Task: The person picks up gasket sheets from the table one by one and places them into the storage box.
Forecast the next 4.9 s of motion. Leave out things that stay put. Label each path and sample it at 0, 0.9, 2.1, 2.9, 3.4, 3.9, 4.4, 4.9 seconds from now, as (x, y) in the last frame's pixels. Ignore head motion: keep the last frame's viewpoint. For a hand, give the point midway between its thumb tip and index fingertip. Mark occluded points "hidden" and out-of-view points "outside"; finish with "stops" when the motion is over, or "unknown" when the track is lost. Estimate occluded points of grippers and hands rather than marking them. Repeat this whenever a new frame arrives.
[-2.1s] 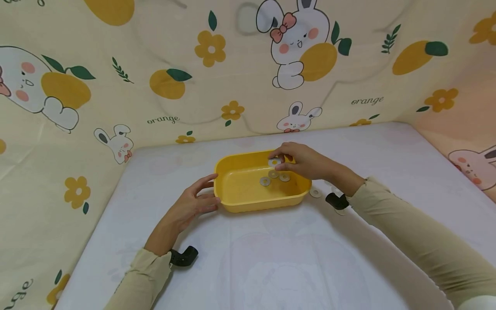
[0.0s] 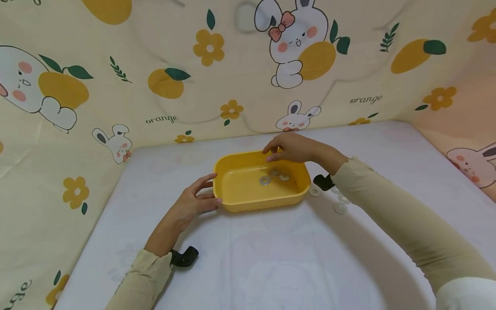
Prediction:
metal washer gasket: (315, 191) (315, 191) (319, 192) (322, 192) (320, 191) (322, 187) stops
right hand: (270, 158) (326, 172) (320, 192) (322, 194) (320, 194) (323, 191) stops

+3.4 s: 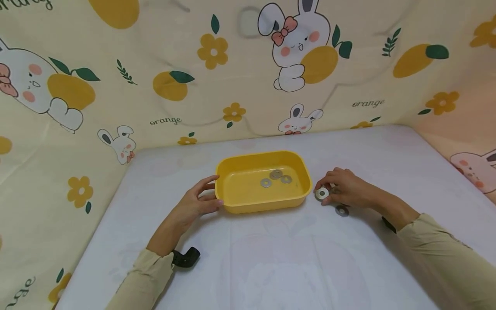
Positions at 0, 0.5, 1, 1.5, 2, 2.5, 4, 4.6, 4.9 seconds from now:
metal washer gasket: (322, 194) (324, 190) (324, 189) (325, 186) (327, 178) (316, 172) (278, 172) (285, 184) (285, 184)
right hand: (322, 197) (325, 194) (326, 192) (326, 190) (329, 182) (319, 174) (280, 174) (288, 164) (306, 164)

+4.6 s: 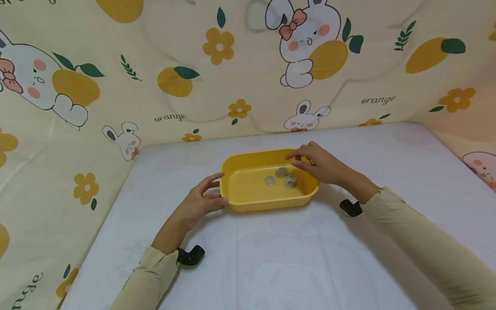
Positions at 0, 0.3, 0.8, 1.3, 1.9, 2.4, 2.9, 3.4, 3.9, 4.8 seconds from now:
metal washer gasket: hidden hidden (338, 181) (338, 180) (337, 181) (337, 181) (337, 181) (335, 181) (336, 178) (337, 170)
right hand: (294, 162) (313, 162) (350, 172) (338, 184) (340, 183) (339, 182) (335, 183) (336, 183) (338, 182) (340, 174)

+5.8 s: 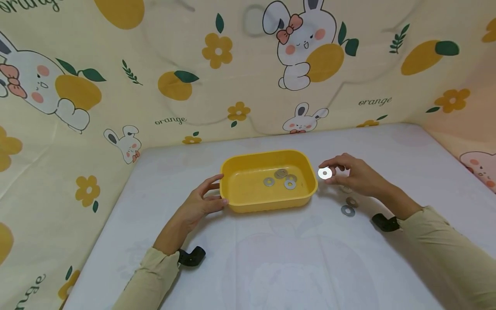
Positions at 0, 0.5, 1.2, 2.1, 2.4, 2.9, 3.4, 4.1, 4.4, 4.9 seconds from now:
metal washer gasket: (325, 173) (311, 169) (287, 163) (259, 155) (254, 170) (259, 175) stops
right hand: (327, 175) (314, 172) (290, 166) (261, 158) (260, 162) (267, 164) (290, 162) (330, 185) (344, 205) (350, 209)

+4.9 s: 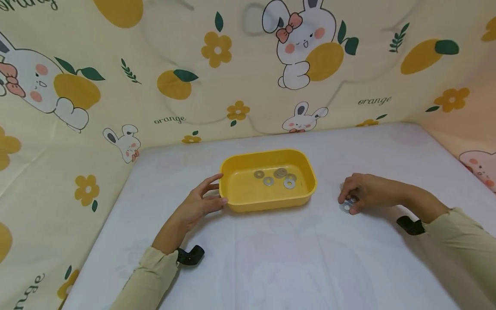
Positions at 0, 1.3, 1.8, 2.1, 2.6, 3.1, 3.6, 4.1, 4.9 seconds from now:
metal washer gasket: (346, 206) (343, 191) (343, 194) (342, 194) (341, 189) (338, 185) (334, 182) (325, 180) (312, 177)
right hand: (349, 209) (343, 194) (344, 198) (343, 197) (342, 193) (340, 189) (335, 185) (328, 183) (314, 180)

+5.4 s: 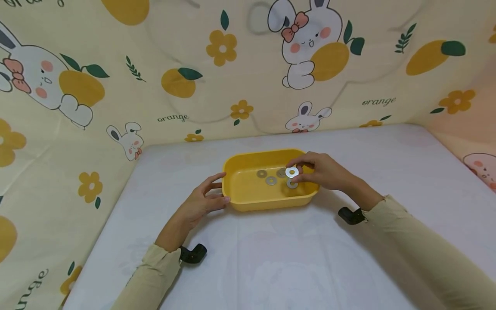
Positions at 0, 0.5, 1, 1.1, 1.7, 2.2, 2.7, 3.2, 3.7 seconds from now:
metal washer gasket: (292, 172) (284, 170) (284, 182) stops
right hand: (295, 176) (288, 173) (295, 166) (299, 166) (332, 172) (353, 181) (347, 187) (351, 188) (351, 188)

